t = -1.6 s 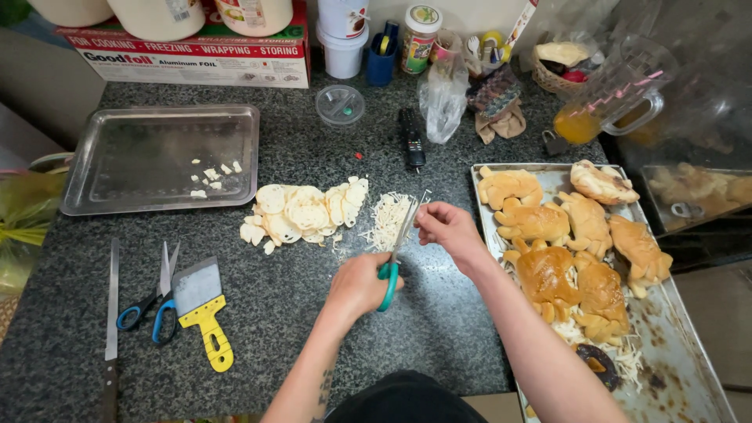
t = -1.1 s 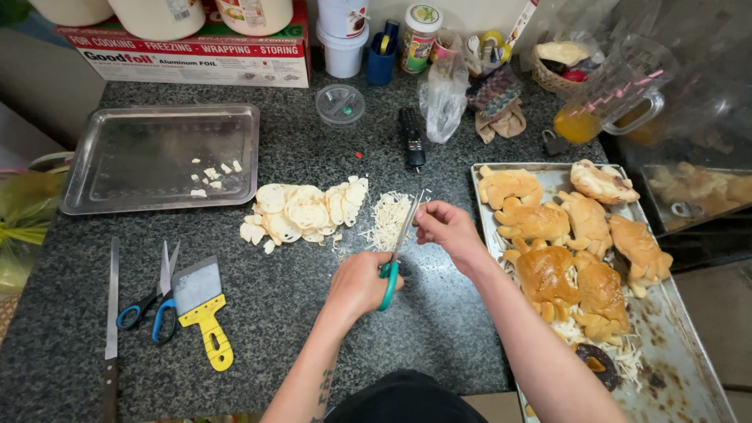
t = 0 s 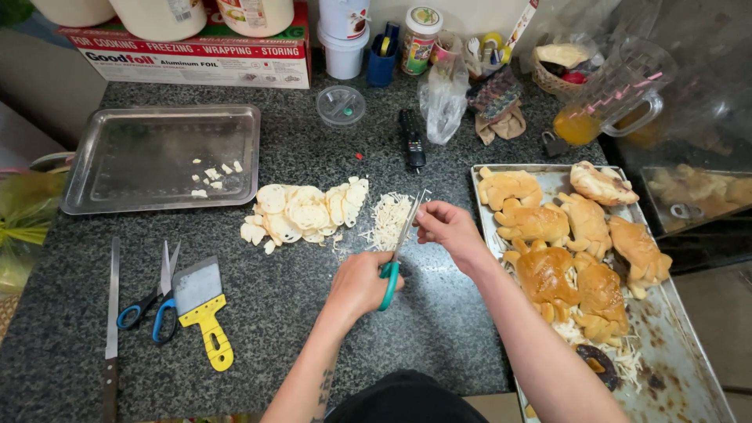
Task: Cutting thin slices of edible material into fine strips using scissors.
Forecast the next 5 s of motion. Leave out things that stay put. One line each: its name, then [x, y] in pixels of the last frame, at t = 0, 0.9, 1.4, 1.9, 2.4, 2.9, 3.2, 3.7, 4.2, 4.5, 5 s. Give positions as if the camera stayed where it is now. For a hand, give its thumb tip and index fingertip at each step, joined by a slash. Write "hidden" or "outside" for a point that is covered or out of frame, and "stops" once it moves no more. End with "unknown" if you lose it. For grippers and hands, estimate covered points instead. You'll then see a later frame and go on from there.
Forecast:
left hand: [402, 280]/[397, 275] [401, 278]/[393, 261] [404, 282]/[398, 272] [405, 278]/[400, 266] [406, 284]/[400, 272] stops

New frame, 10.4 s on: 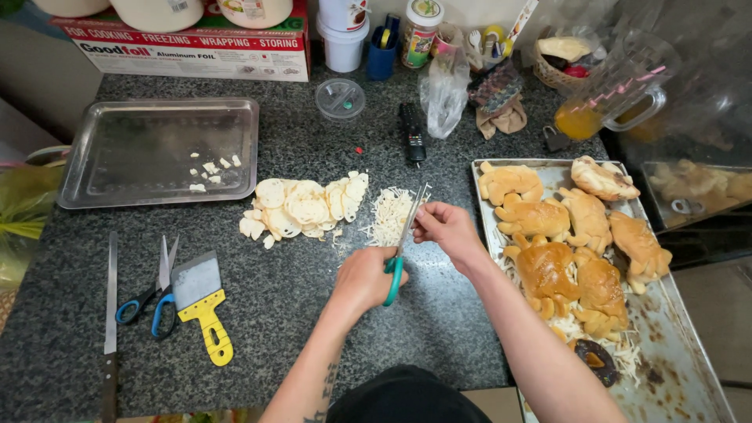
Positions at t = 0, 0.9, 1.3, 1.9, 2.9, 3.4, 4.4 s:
teal-handled scissors: [399, 250] [399, 248] [399, 251] [387, 254] [353, 279] [313, 259] [307, 251]
thin cream-colored oval food slice: hidden hidden hidden hidden hidden [358, 179] [401, 180]
left hand: [407, 275]/[401, 271] [407, 276]/[399, 270] [406, 275]/[399, 277] [385, 274]/[382, 258] [352, 296]/[342, 271] [321, 282]/[306, 262] [315, 274]/[306, 253]
right hand: [418, 212]/[415, 216] [419, 211]/[415, 216] [417, 214]/[414, 219] [426, 213]/[423, 231] [427, 215]/[429, 219] [373, 200]/[372, 171] [409, 188]/[413, 182]

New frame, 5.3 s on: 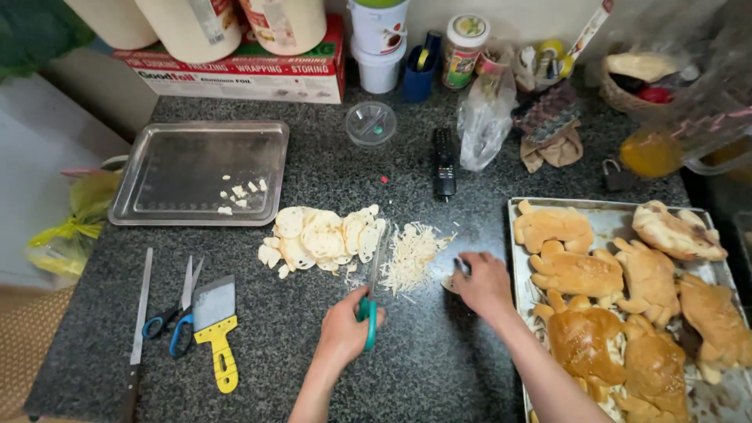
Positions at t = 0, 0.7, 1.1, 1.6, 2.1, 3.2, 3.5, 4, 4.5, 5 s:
teal-handled scissors: [371, 294] [357, 272] [375, 270] [404, 289] stops
thin cream-colored food slice: [371, 216] [378, 209] [407, 224] [426, 258] stops
left hand: [380, 317]/[366, 292] [367, 291]/[352, 273] [384, 292]/[371, 271] [406, 315]/[402, 288] [400, 321]/[402, 305] [414, 320]/[406, 296] [410, 320]/[406, 310] [413, 320]/[402, 293] [416, 322]/[411, 306] [414, 318]/[409, 308]
right hand: [459, 270]/[462, 258] [379, 210]/[381, 208] [418, 225]/[415, 222] [434, 253]/[427, 252] [426, 257]/[420, 261] [425, 256]/[423, 256] [424, 255]/[423, 256] [430, 251]/[428, 253] [426, 255]/[424, 257] [426, 255]/[425, 258]

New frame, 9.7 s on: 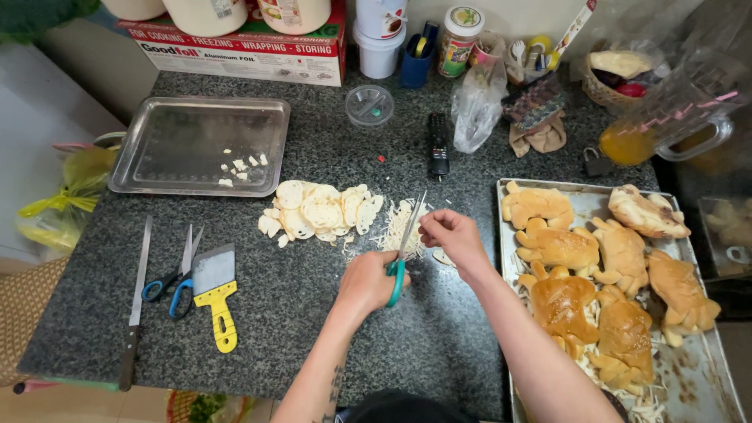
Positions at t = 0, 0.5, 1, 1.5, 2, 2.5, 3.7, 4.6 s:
thin cream-colored oval food slice: [444, 256] [444, 256] [444, 256] [444, 256] [444, 256] [444, 256] [448, 225] [435, 232]

